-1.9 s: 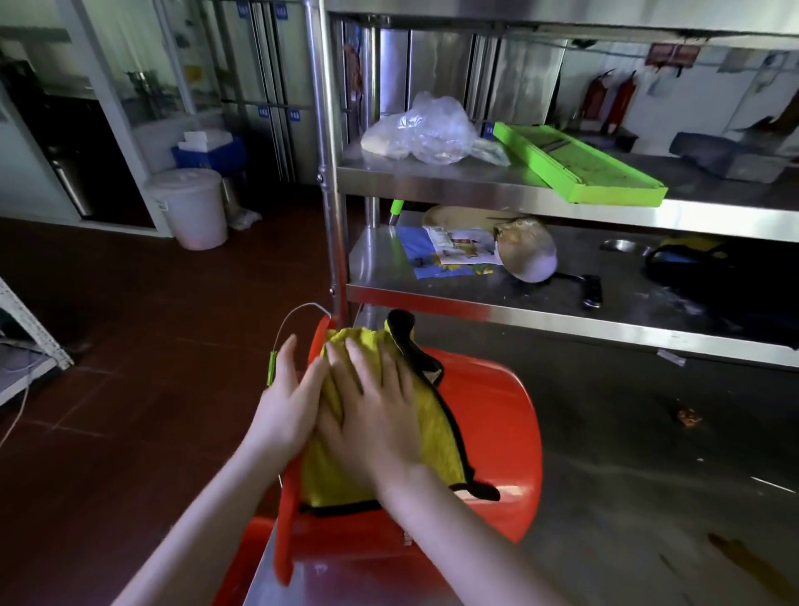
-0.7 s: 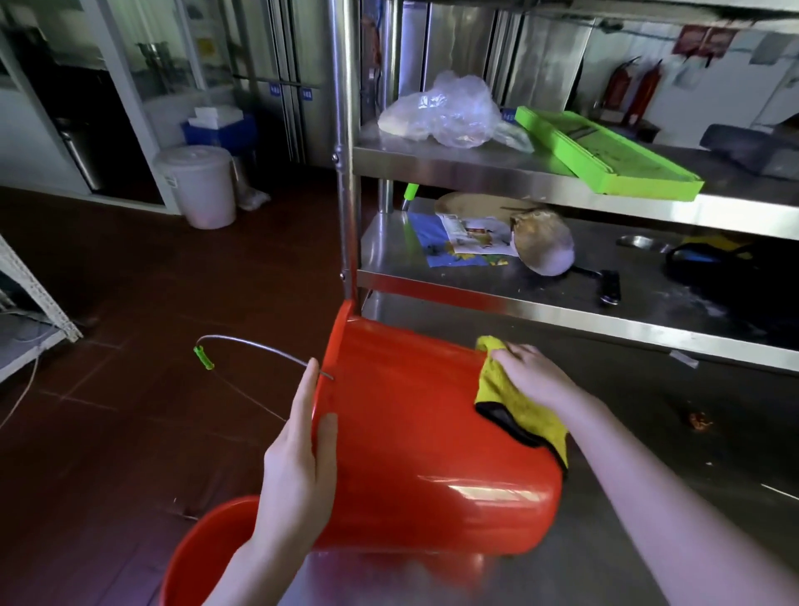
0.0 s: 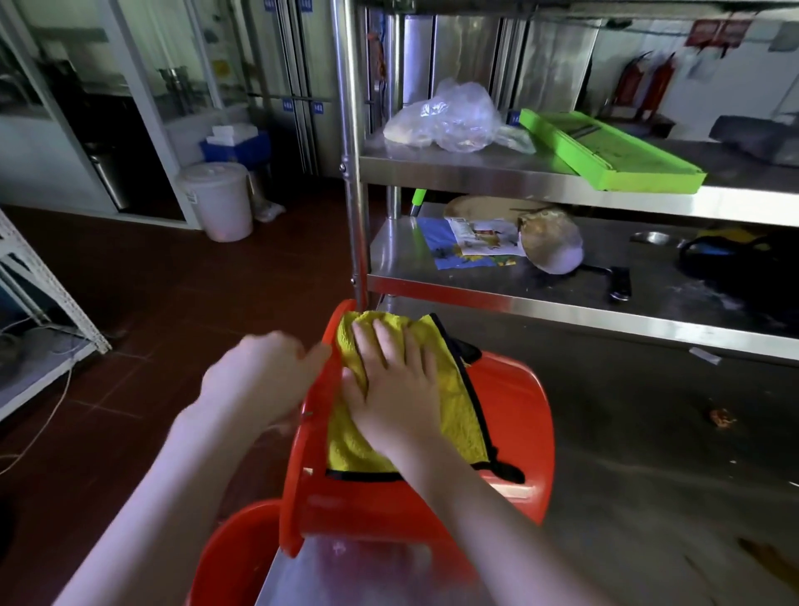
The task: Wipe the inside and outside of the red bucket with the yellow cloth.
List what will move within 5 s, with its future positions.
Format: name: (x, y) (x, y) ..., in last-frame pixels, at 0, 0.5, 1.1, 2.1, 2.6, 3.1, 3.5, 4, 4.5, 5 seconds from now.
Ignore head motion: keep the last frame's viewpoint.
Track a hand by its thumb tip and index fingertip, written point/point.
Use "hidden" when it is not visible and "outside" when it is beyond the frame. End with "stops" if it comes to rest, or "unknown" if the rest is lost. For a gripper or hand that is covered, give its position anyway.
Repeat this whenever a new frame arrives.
red plastic bucket: (422, 444) (430, 446) (436, 440) (419, 433) (424, 416) (421, 412) (413, 401) (395, 392) (418, 377) (402, 382)
yellow cloth with black trim: (406, 397) (518, 404) (525, 402) (502, 400) (408, 385) (463, 351) (488, 388) (482, 411) (490, 347) (502, 431)
left hand: (326, 338)/(297, 375) (343, 362)/(344, 352) (330, 428)/(331, 402) (325, 361)/(329, 340) (328, 328)/(330, 311) (320, 409)/(310, 361) (323, 382)/(319, 346) (320, 377)/(321, 342) (334, 353)/(323, 319) (342, 352)/(326, 322)
right hand: (346, 371)/(358, 327) (486, 349)/(491, 337) (488, 356)/(493, 340) (467, 363)/(475, 336) (350, 368)/(362, 328) (429, 310)/(434, 316) (449, 358)/(456, 325) (431, 386)/(453, 351) (450, 300)/(460, 300) (453, 461)/(453, 409)

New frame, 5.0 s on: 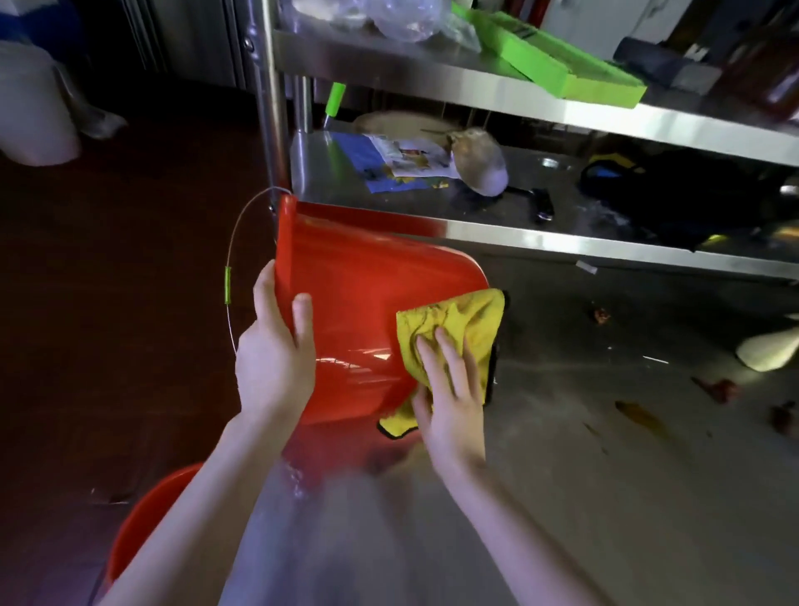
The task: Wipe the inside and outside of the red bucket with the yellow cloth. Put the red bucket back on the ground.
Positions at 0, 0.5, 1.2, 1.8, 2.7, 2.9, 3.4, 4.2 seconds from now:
red plastic bucket: (368, 319) (316, 327) (128, 405) (92, 457) (146, 440) (155, 440) (189, 441) (168, 444)
red plastic bucket: (152, 519) (152, 519) (152, 519) (152, 519) (152, 519) (152, 519) (152, 519) (143, 476)
yellow cloth with black trim: (449, 354) (444, 464) (447, 452) stops
left hand: (299, 292)/(268, 257) (245, 346)/(209, 297) outside outside outside (5, 460)/outside (88, 458)/(71, 453) (110, 529)/(105, 539)
right hand: (422, 390)/(421, 340) (455, 453)/(436, 418) (111, 544)/(238, 445) (2, 560)/(85, 474) (138, 405)/(161, 375) (151, 405)/(177, 378) (193, 425)/(210, 402) (233, 480)/(252, 460)

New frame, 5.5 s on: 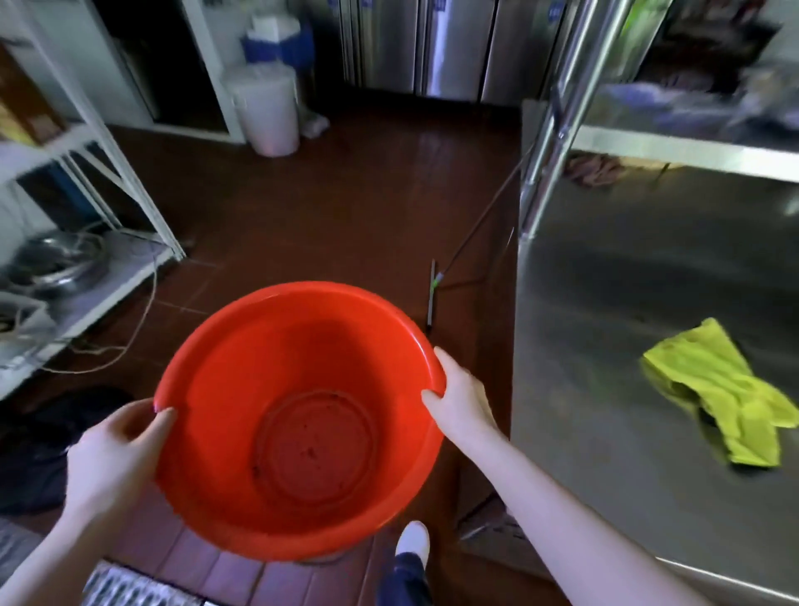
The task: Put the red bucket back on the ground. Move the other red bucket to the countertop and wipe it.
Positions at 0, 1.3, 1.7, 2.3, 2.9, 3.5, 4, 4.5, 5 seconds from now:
red plastic bucket: (300, 421) (603, 294) (631, 258) (740, 236) (797, 239) (773, 230) (778, 238) (773, 224) (777, 227)
yellow cloth with black trim: (722, 394) (722, 394) (724, 385) outside outside outside outside outside outside
left hand: (173, 413)/(170, 407) (612, 291)/(592, 288) (661, 254)/(638, 237) outside/(743, 269) outside/(745, 225) (781, 255)/(718, 236) (787, 263)/(723, 239) outside/(792, 274) outside
right hand: (424, 386)/(437, 342) outside (715, 401)/(711, 370) outside outside outside outside outside outside

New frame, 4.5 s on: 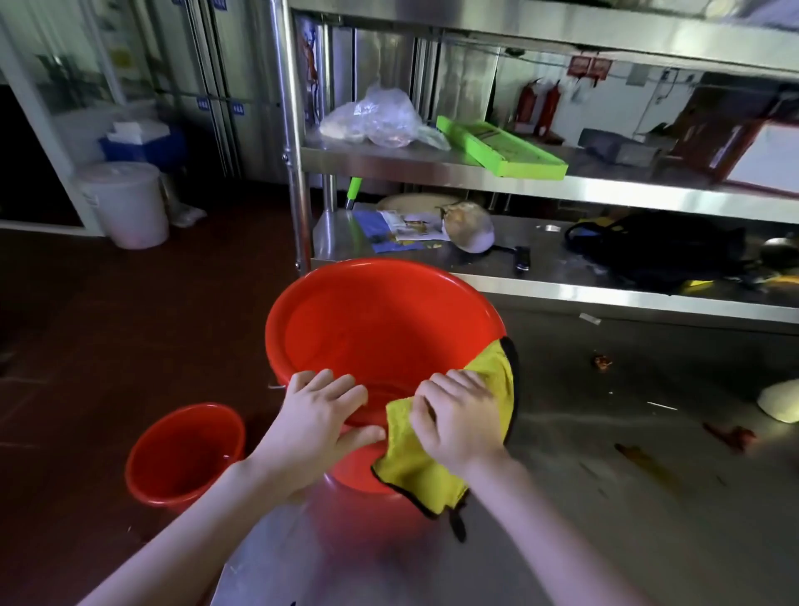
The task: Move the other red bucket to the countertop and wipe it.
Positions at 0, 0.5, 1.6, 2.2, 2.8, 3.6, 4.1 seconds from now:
red plastic bucket: (385, 356) (389, 359) (378, 375) (380, 380) (375, 380) (384, 386) (365, 385)
yellow cloth with black trim: (446, 431) (461, 423) (487, 390) (495, 388) (494, 395) (502, 393) (477, 416)
left hand: (384, 427)/(353, 413) (406, 429)/(373, 425) (377, 429)/(352, 420) (330, 430)/(312, 408) (398, 454)/(366, 442) (315, 435)/(298, 401) (369, 457)/(342, 442)
right hand: (421, 394)/(427, 413) (443, 393)/(443, 417) (482, 354)/(485, 380) (486, 357)/(490, 380) (482, 365)/(484, 384) (499, 363)/(491, 379) (461, 387)/(465, 402)

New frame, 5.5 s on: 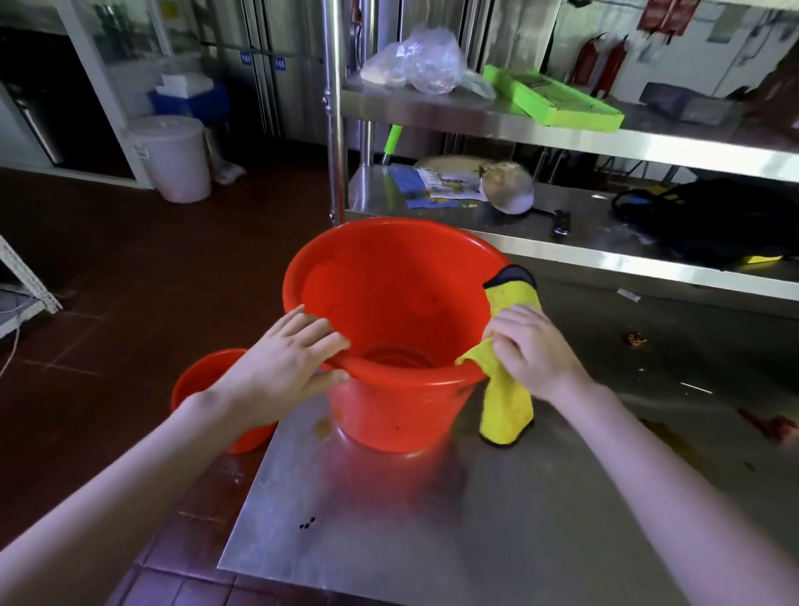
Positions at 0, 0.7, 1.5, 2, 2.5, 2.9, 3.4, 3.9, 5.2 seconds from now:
red plastic bucket: (397, 325) (401, 323) (429, 321) (424, 326) (408, 338) (414, 354) (408, 366) (427, 341) (412, 321)
yellow cloth with black trim: (508, 356) (515, 346) (496, 385) (543, 364) (474, 435) (465, 449) (459, 454) (420, 431) (392, 432)
left hand: (349, 372)/(341, 351) (411, 384)/(390, 375) (404, 383)/(381, 366) (432, 412)/(405, 393) (343, 364)/(330, 328) (315, 434)/(302, 367) (333, 438)/(309, 393) (335, 433)/(308, 392) (341, 421)/(312, 388)
right hand: (496, 331)/(497, 347) (507, 317)/(508, 341) (476, 358)/(470, 378) (531, 342)/(536, 368) (400, 427)/(424, 452) (442, 497)/(447, 479) (421, 477)/(422, 439) (387, 418)/(395, 388) (363, 425)/(363, 390)

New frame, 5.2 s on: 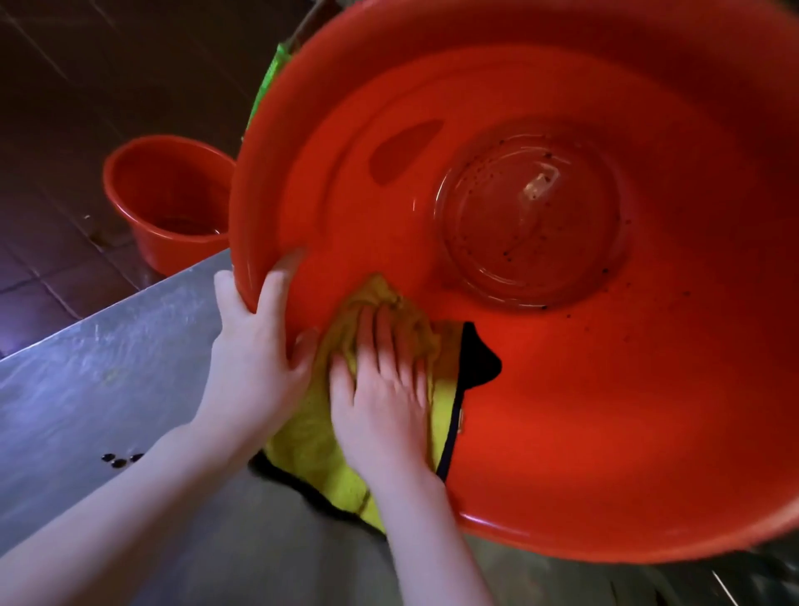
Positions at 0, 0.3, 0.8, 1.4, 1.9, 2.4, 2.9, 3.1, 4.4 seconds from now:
red plastic bucket: (537, 262) (532, 258) (585, 316) (580, 305) (554, 276) (568, 293) (598, 326) (582, 313) (559, 280)
yellow cloth with black trim: (368, 402) (429, 329) (481, 385) (409, 422) (456, 356) (456, 368) (494, 388) (514, 383) (450, 361)
left hand: (305, 329)/(299, 242) (312, 326)/(307, 242) (337, 296)/(353, 256) (342, 384)/(359, 341) (335, 372)/(354, 327) (341, 372)/(364, 332) (345, 312)/(400, 245) (346, 378)/(383, 314) (341, 393)/(364, 325)
right hand: (335, 361)/(367, 308) (405, 276)/(428, 257) (463, 342)/(493, 326) (381, 373)/(412, 322) (432, 311)/(456, 293) (432, 316)/(460, 296) (470, 337)/(489, 315) (484, 341)/(506, 318) (429, 316)/(452, 292)

